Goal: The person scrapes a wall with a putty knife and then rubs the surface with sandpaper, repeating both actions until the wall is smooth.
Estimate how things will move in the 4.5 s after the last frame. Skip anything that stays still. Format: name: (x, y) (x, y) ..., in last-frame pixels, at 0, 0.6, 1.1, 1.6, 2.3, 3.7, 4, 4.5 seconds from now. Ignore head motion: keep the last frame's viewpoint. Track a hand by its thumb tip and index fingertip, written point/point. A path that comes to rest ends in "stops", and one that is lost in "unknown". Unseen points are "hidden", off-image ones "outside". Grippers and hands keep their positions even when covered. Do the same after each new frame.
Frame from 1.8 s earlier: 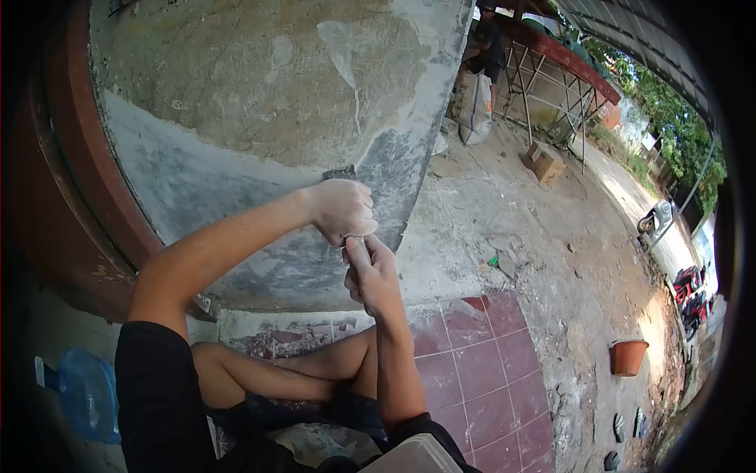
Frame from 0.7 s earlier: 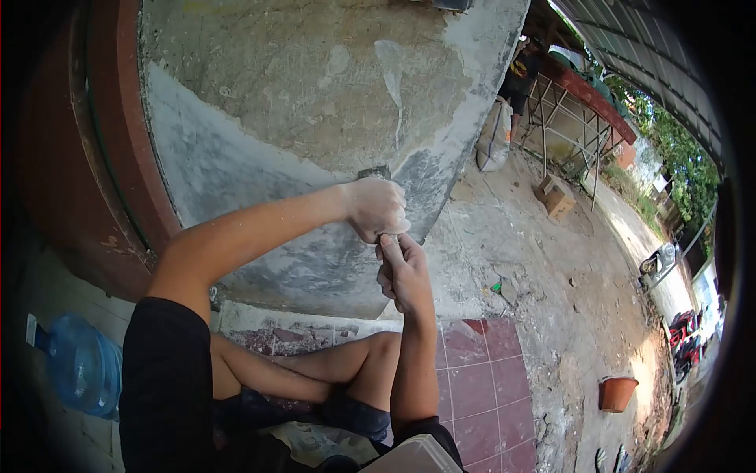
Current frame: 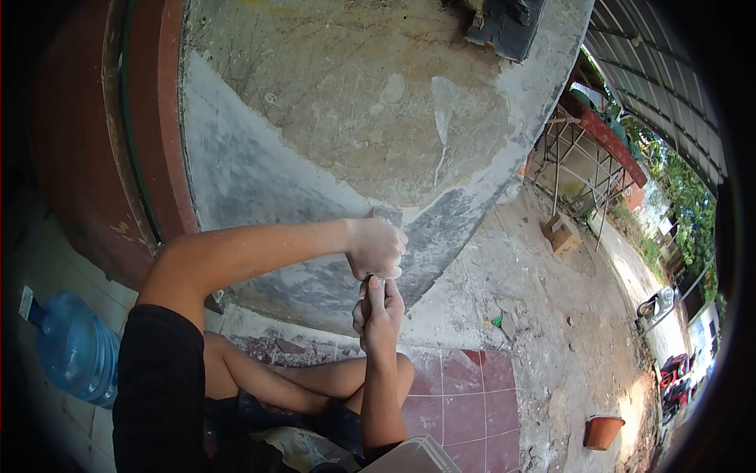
putty knife with green and black handle: (379, 259) (381, 255) (388, 248) (384, 260) (390, 246) stops
left hand: (366, 273)/(374, 266) (373, 270)/(378, 262) (375, 262)/(383, 253) (372, 275)/(380, 266) (379, 262)/(386, 253) (374, 273)/(380, 263) (371, 269)/(378, 260) (373, 267)/(381, 258)
right hand: (378, 275)/(368, 290) (382, 272)/(373, 284) (389, 266)/(380, 278) (388, 276)/(379, 290) (393, 263)/(385, 280) (389, 273)/(379, 283) (386, 270)/(377, 278) (393, 266)/(385, 278)

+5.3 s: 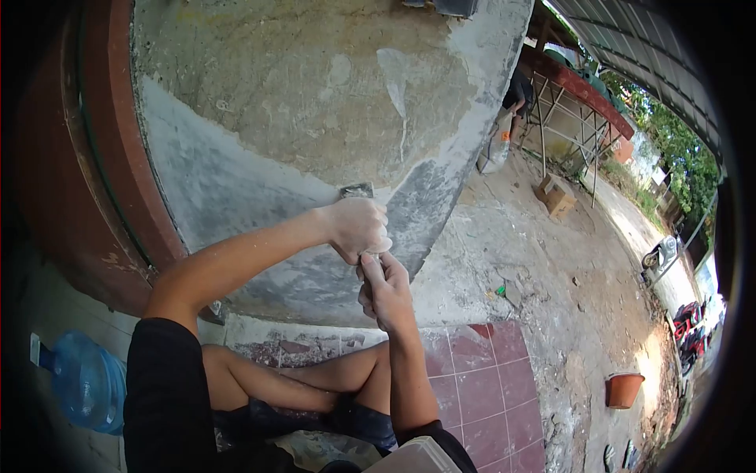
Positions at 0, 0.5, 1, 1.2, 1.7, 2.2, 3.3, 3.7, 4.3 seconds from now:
putty knife with green and black handle: (364, 235) (367, 235) (364, 223) (363, 238) (372, 245) (371, 241) (366, 232) (408, 345) hidden
left hand: (352, 249)/(356, 236) (367, 266)/(371, 253) (362, 252)/(363, 234) (360, 258)/(362, 245) (368, 265)/(373, 253) (364, 261)/(369, 250) (359, 246)/(365, 234) (327, 320)/(340, 303) (178, 386)/(174, 381)
right hand: (367, 247)/(364, 265) (369, 256)/(365, 269) (365, 245)/(365, 261) (364, 257)/(359, 269) (375, 262)/(368, 274) (376, 259)/(369, 272) (368, 247)/(363, 260) (406, 347)/(402, 351) (277, 314)/(279, 313)

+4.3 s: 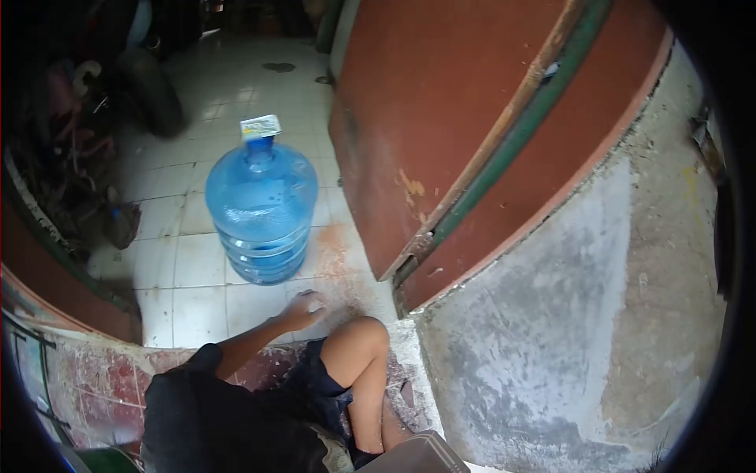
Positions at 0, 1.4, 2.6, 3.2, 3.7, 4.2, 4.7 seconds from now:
putty knife with green and black handle: hidden (428, 451) outside outside outside outside outside
left hand: (323, 310)/(325, 302) (397, 358)/(405, 354) (395, 362)/(402, 361) (396, 362)/(403, 361) (383, 469)/(398, 472) (368, 469)/outside (369, 461)/(383, 465)
right hand: (445, 380)/(444, 377) (423, 456)/(423, 461) outside outside outside outside outside

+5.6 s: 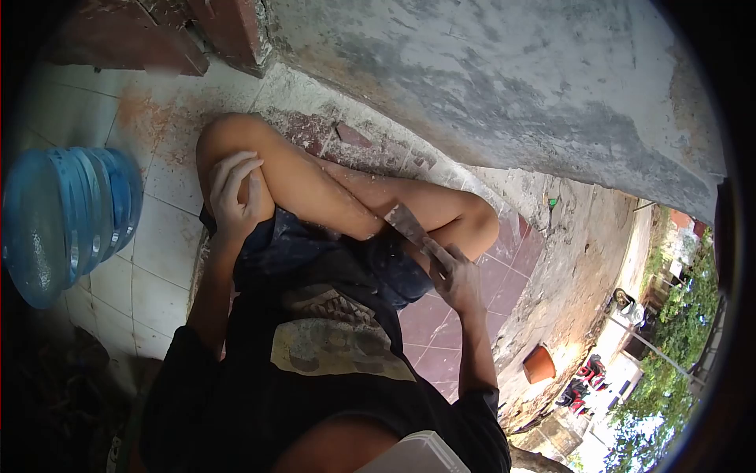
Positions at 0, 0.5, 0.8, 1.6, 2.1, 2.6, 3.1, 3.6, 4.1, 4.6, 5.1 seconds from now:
putty knife with green and black handle: (424, 242) (398, 202) (375, 201) (337, 247) (337, 245) (334, 244) (329, 243) (416, 211) (361, 237) (335, 235) (331, 231)
left hand: (252, 170)/(257, 160) (245, 169)/(249, 158) (268, 158)/(284, 147) (329, 145)/(335, 150) stops
right hand: (433, 265)/(426, 241) (408, 218)/(402, 199) (380, 222)/(379, 199) (352, 265)/(350, 235) (351, 264)/(351, 234) (351, 264)/(347, 235) (350, 266)/(343, 238) (423, 233)/(432, 204) (373, 258)/(377, 232) (354, 255)/(352, 227) (350, 250)/(345, 221)

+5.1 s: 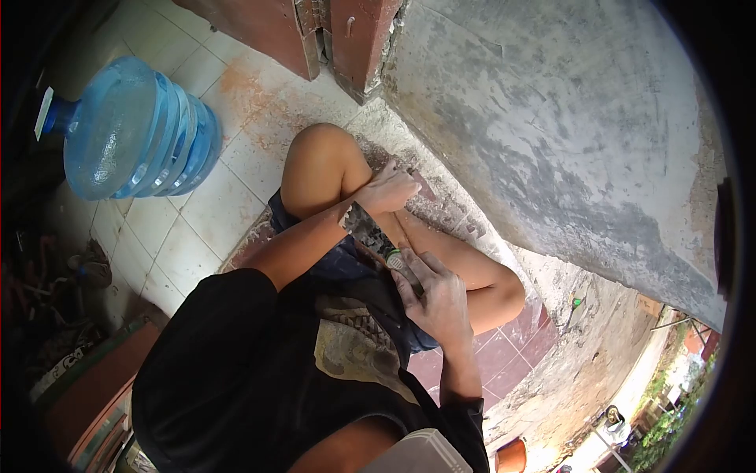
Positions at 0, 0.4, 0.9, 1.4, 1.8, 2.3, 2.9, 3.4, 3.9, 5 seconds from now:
putty knife with green and black handle: (391, 254) (386, 257) (383, 243) (408, 222) (491, 256) (519, 271) (529, 289) (477, 301) (370, 327) (502, 268)
left hand: (402, 191)/(405, 194) (402, 191)/(406, 194) (404, 190)/(407, 193) (405, 196)/(410, 196) (401, 195)/(403, 200) (421, 225)/(417, 229) (425, 262)/(444, 246) (410, 260)/(425, 248) (413, 264)/(425, 255) (423, 204)/(438, 200)
right hand: (401, 275)/(405, 250) (396, 277)/(400, 250) (397, 265)/(392, 230) (442, 251)/(433, 222) (494, 275)/(506, 252) (509, 285)/(531, 269) (519, 305)/(542, 291) (441, 312)/(466, 302) (376, 326)/(388, 322) (484, 282)/(498, 276)

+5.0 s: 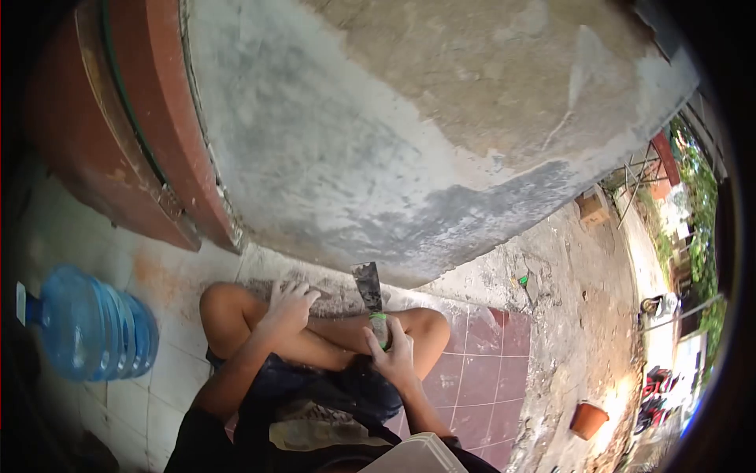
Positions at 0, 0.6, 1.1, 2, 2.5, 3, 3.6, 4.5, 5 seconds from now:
putty knife with green and black handle: (376, 313) (424, 232) (455, 231) (452, 229) (454, 231) (470, 233) (478, 233) (465, 224) (460, 230)
left hand: (304, 306)/(314, 296) (298, 365)/(301, 351) (439, 202)/(452, 203) (469, 185)/(472, 210) (469, 177)/(470, 202) (482, 182)/(482, 206) (481, 175)/(485, 200) (473, 168)/(475, 197) (473, 176)/(473, 199)
right hand: (368, 331)/(378, 320) (423, 253)/(437, 221) (452, 260)/(474, 228) (443, 258)/(464, 231) (446, 259)/(467, 228) (466, 264)/(482, 233) (477, 264)/(497, 230) (454, 254)/(475, 226) (447, 263)/(464, 232)

